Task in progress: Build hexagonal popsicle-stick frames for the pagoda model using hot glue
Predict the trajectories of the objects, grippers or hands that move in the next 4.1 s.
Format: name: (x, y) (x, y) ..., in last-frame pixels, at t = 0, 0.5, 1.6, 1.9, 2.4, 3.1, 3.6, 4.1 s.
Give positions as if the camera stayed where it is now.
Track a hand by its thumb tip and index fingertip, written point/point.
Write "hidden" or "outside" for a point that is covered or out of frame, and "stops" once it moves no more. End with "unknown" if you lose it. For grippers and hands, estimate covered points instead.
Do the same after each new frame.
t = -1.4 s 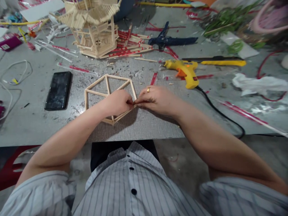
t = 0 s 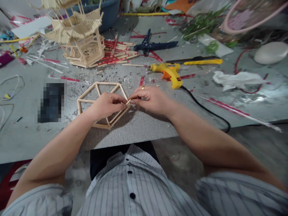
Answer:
thin wooden stick: (119, 111) (119, 108) (96, 106) (93, 105) (89, 94) (104, 98) (103, 99) (101, 99)
blue cutting pliers: (150, 46) (150, 46) (150, 46) (146, 39) hidden (119, 58) (121, 64) hidden
left hand: (125, 106)/(126, 108) (127, 102)/(124, 106) (104, 89)/(103, 94) (103, 90)/(102, 93) (100, 85)/(99, 90) (109, 92)/(106, 95) (113, 93)/(110, 97) (111, 91)/(109, 94)
right hand: (128, 102)/(126, 104) (127, 100)/(125, 102) (157, 49)/(156, 46) (159, 45)/(159, 45) (162, 20)/(157, 40) (126, 87)/(130, 86) (126, 98)/(124, 101) (135, 88)/(126, 81)

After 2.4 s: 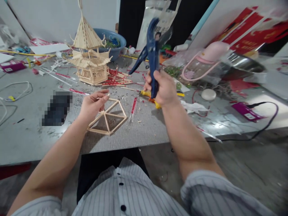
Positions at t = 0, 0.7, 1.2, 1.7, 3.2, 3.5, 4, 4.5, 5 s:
thin wooden stick: (100, 103) (110, 108) (110, 108) (109, 108) (104, 105) stops
blue cutting pliers: (152, 53) (131, 85) (133, 88) (147, 83) (119, 101) stops
left hand: (110, 98)/(107, 102) (115, 104)/(111, 106) (119, 105)/(115, 108) (119, 103)/(115, 105) (113, 101)/(107, 106) (115, 101)/(109, 104) (114, 101)/(106, 105) stops
right hand: (151, 71)/(148, 78) (128, 102)/(130, 102) (128, 110)/(125, 112) (135, 103)/(128, 98) (129, 111)/(125, 99) (129, 112)/(125, 99) (128, 112)/(125, 102) (127, 112)/(125, 107) (125, 111)/(125, 109)

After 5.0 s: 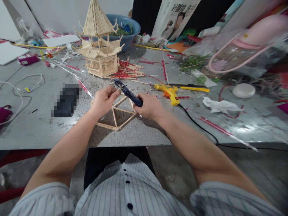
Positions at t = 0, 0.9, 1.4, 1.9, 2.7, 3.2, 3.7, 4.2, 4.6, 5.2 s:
thin wooden stick: (112, 97) (110, 95) (112, 93) (112, 97) (124, 118) (126, 120) stops
blue cutting pliers: (128, 93) (126, 93) (128, 90) (137, 85) (135, 93) stops
left hand: (123, 92)/(115, 97) (116, 90)/(111, 95) (119, 90)/(114, 96) (118, 91)/(118, 98) (130, 110)/(125, 116) (130, 115)/(124, 119) stops
right hand: (134, 106)/(135, 103) (129, 103)/(132, 98) (134, 99)/(136, 99) (135, 96)/(145, 88) (133, 101)/(143, 91) (132, 103)/(139, 88) (133, 104)/(136, 88) (133, 104)/(135, 91) stops

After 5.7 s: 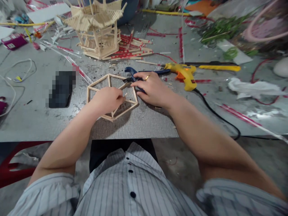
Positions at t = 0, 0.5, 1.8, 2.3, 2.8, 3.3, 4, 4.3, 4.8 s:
hexagonal wooden stick frame: (112, 97) (106, 96) (108, 97) stops
thin wooden stick: (119, 106) (109, 107) (126, 106) stops
blue cutting pliers: (137, 76) (145, 70) (145, 73) stops
left hand: (123, 98)/(118, 104) (111, 97)/(108, 101) (127, 102)/(123, 105) (128, 100)/(122, 105) (128, 101)/(122, 105) stops
right hand: (137, 91)/(129, 88) (144, 79)/(139, 74) (131, 106)/(120, 81) (132, 106)/(120, 81) (132, 107)/(120, 82) (130, 106)/(119, 82) (129, 106)/(120, 82) (129, 107)/(120, 83) (131, 108)/(121, 84)

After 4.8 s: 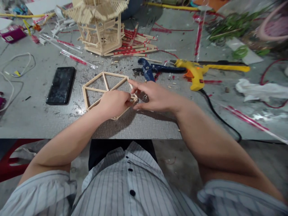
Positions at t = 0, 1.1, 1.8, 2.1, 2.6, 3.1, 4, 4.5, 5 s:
hexagonal wooden stick frame: (109, 95) (109, 95) (104, 96) (104, 97) (114, 91) stops
thin wooden stick: (128, 104) (125, 106) (119, 110) (115, 105) (118, 95) (114, 94) (119, 97) (118, 96) (119, 92)
yellow hot glue gun: (192, 72) hidden (234, 27) (206, 34) (180, 66) (142, 101) (136, 102) (140, 98) hidden
left hand: (129, 102)/(124, 105) (128, 101)/(122, 105) (123, 107)/(117, 113) (120, 99)/(117, 104) (118, 91)/(117, 96) (119, 86)/(117, 90) (123, 89)/(119, 95) (122, 89)/(119, 94) (122, 86)/(117, 93)

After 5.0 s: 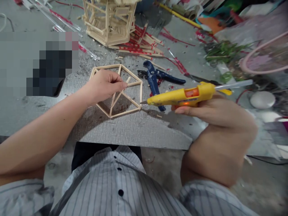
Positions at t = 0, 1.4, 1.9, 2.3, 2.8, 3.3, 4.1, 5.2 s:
thin wooden stick: (121, 92) (124, 98) (125, 108) (124, 109) stops
yellow hot glue gun: hidden (192, 94) (207, 65) (209, 66) (209, 66) (209, 66) (214, 64) (211, 65)
left hand: (126, 85)/(118, 93) (129, 94)/(121, 99) (131, 105)/(123, 107) (131, 107)/(124, 110) (132, 109)/(126, 111) (129, 109)/(125, 112) stops

